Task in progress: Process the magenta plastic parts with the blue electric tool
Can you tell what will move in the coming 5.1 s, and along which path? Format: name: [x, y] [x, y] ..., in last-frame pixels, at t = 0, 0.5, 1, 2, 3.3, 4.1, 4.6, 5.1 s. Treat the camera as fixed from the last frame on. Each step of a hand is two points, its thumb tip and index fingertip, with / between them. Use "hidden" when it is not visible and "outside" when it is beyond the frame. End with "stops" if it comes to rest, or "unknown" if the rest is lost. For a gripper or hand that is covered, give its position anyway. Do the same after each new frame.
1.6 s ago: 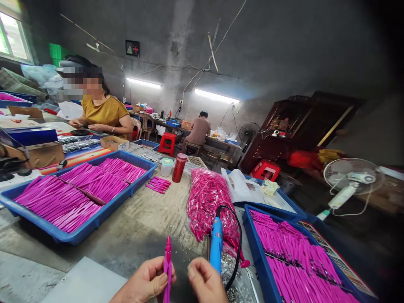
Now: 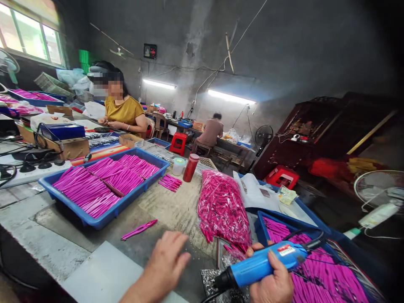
blue electric screwdriver: [265, 263] hidden hidden [270, 260] stops

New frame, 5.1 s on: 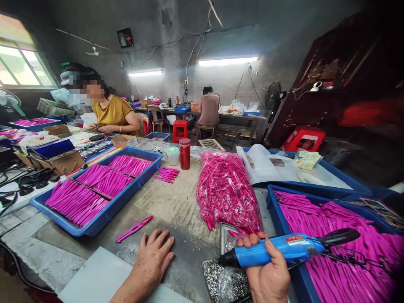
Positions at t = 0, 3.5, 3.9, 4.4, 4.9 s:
left hand: [168, 252]/[175, 241] [163, 234]/[164, 241] [167, 237]/[168, 244] [168, 238]/[168, 243] [167, 239]/[167, 247]

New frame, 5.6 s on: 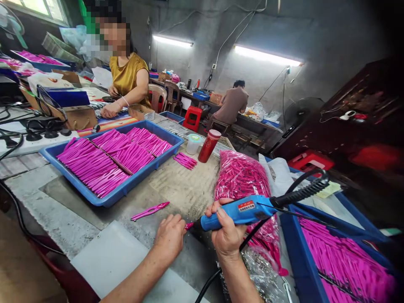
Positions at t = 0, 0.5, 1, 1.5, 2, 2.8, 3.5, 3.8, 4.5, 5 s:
blue electric screwdriver: [235, 214] [229, 210] [220, 208] [215, 205] [259, 229] [250, 227] [252, 227] [264, 234] [264, 238] [266, 239]
magenta plastic tweezer-shaped part: [187, 226] [187, 227] [187, 227] [186, 227] [190, 236] [191, 235] [191, 233] [185, 225] [189, 234] [187, 228]
left hand: [183, 227]/[183, 235] [183, 228]/[183, 235] [182, 227]/[184, 234] [181, 227]/[184, 233] [184, 235]/[185, 243] [182, 236]/[185, 243] [185, 235]/[185, 241] [183, 228]/[182, 233] [184, 233]/[183, 238] [184, 230]/[183, 234]
right hand: [220, 209]/[224, 204] [214, 206]/[219, 201] [201, 206]/[208, 201] [199, 204]/[205, 200] [243, 220]/[246, 214] [236, 221]/[238, 216] [236, 219]/[240, 214] [248, 226]/[248, 220] [251, 228]/[249, 224] [252, 230]/[251, 226]

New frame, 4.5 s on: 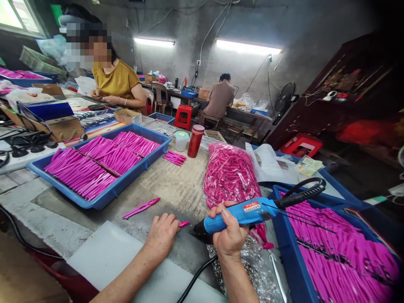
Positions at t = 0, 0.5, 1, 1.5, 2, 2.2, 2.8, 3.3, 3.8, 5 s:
blue electric screwdriver: [238, 215] [240, 216] [240, 218] [239, 218] [243, 221] [244, 222] [238, 218] [221, 200] [212, 196] [194, 189]
right hand: [226, 209]/[227, 206] [227, 210]/[229, 208] [228, 212]/[229, 209] [227, 212]/[228, 209] [231, 215]/[232, 211] [232, 215]/[233, 212] [227, 212]/[229, 209] [209, 197]/[213, 193] [199, 193]/[204, 190] [180, 188]/[187, 186]

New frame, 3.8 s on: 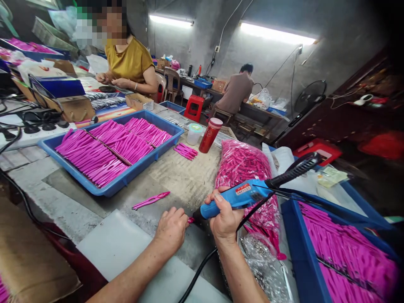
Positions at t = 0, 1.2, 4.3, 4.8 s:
blue electric screwdriver: [232, 199] [212, 189] hidden hidden
magenta plastic tweezer-shaped part: [189, 221] [189, 221] [154, 202] [154, 202]
left hand: [186, 220]/[185, 227] [185, 221]/[185, 225] [187, 148]/[185, 152] [189, 155]/[188, 159]
right hand: [218, 194]/[222, 191] [197, 186]/[203, 184] unknown

